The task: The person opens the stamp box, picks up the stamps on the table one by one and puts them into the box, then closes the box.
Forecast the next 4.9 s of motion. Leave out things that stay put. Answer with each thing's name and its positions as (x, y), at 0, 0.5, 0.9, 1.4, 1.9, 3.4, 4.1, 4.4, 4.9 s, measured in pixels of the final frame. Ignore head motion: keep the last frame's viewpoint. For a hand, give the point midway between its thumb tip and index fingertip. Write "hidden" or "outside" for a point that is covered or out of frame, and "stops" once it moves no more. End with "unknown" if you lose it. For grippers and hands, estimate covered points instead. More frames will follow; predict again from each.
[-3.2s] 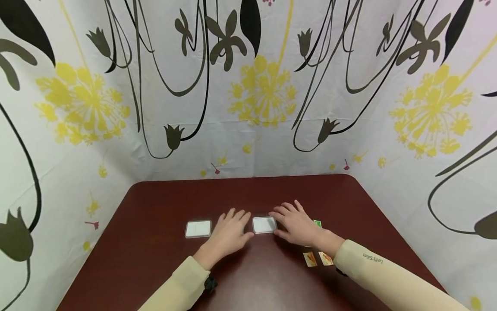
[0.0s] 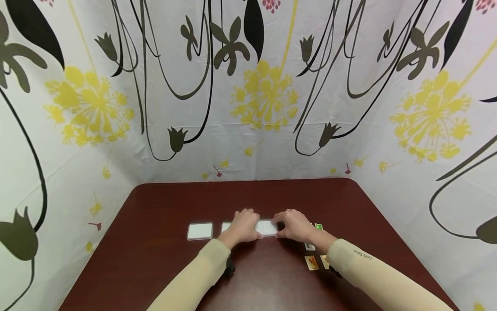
clear plastic box lid: (266, 227) (267, 227) (267, 228) (267, 227) (267, 217) (262, 203) stops
left hand: (265, 231) (265, 232) (265, 232) (267, 231) (266, 219) (262, 204) (262, 204) (262, 204) (257, 200)
right hand: (277, 229) (278, 230) (278, 230) (279, 229) (279, 219) (273, 205) (273, 204) (273, 204) (274, 198)

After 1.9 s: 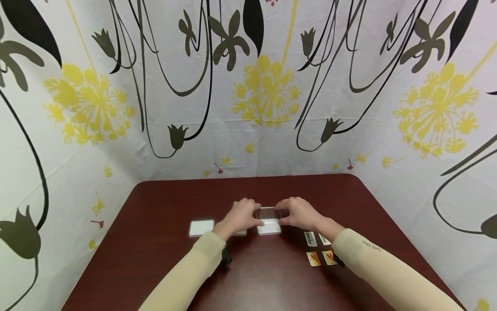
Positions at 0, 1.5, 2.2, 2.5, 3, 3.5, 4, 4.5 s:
clear plastic box lid: (269, 214) (264, 200) stops
left hand: (267, 216) (263, 201) (263, 201) (263, 201) (258, 197) (244, 192) (233, 210) (234, 218)
right hand: (281, 216) (274, 201) (274, 201) (274, 201) (275, 195) (262, 194) (250, 212) (245, 222)

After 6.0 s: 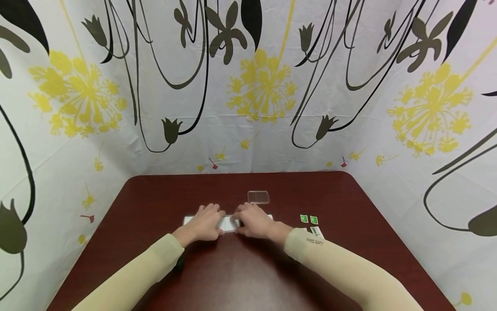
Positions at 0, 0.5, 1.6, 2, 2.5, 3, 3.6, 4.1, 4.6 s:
clear plastic box lid: (228, 224) (228, 224) (227, 208) (228, 193) (228, 191) (228, 195) stops
left hand: (229, 225) (230, 225) (227, 209) (227, 194) (229, 191) (229, 197) (229, 198) (229, 198) (227, 191)
right hand: (239, 226) (239, 226) (237, 210) (238, 196) (238, 193) (239, 197) (239, 199) (239, 199) (237, 193)

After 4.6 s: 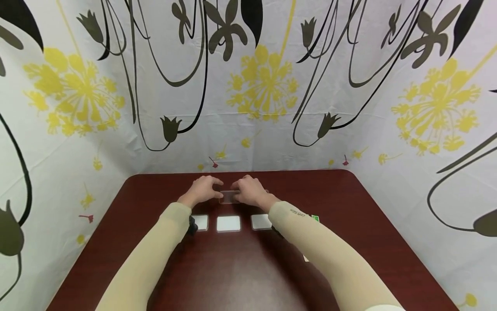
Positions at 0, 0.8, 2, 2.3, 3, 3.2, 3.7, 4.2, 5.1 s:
left hand: (228, 190) (214, 195) (200, 223) (199, 223) stops
right hand: (237, 193) (225, 199) (209, 225) stops

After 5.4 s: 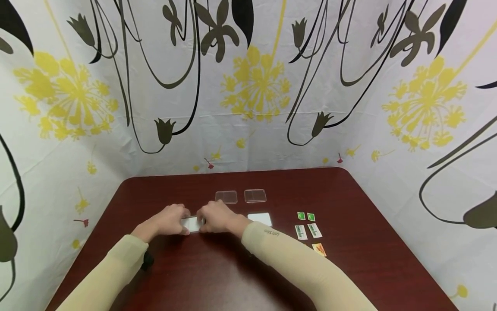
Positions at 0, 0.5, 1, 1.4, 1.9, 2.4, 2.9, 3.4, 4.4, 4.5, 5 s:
clear plastic box lid: (192, 223) (193, 213) (198, 200) (198, 195) (198, 199) stops
left hand: (194, 226) (195, 218) (197, 202) (197, 197) (199, 200) (200, 201) (200, 198) (204, 196) (250, 217) (252, 218) (258, 220)
right hand: (204, 226) (204, 218) (207, 202) (211, 197) (222, 200) (224, 203) (223, 205) (233, 208) (285, 208) (290, 209) (302, 213)

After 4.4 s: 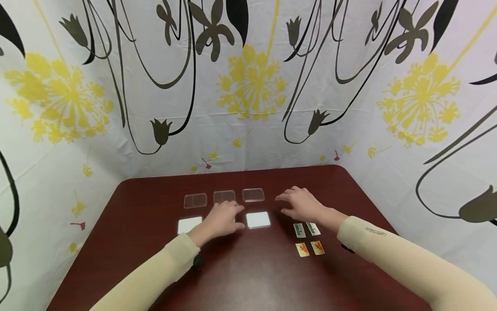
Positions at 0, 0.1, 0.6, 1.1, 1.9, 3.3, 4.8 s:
small green stamp: (299, 213) (299, 213) (299, 213) (300, 213) (300, 212) (275, 210) (264, 217)
left hand: (248, 216) (250, 217) (256, 219) (256, 221) (255, 225) stops
right hand: (283, 206) (288, 207) (300, 211) (302, 214) (301, 214) (278, 209) (266, 214)

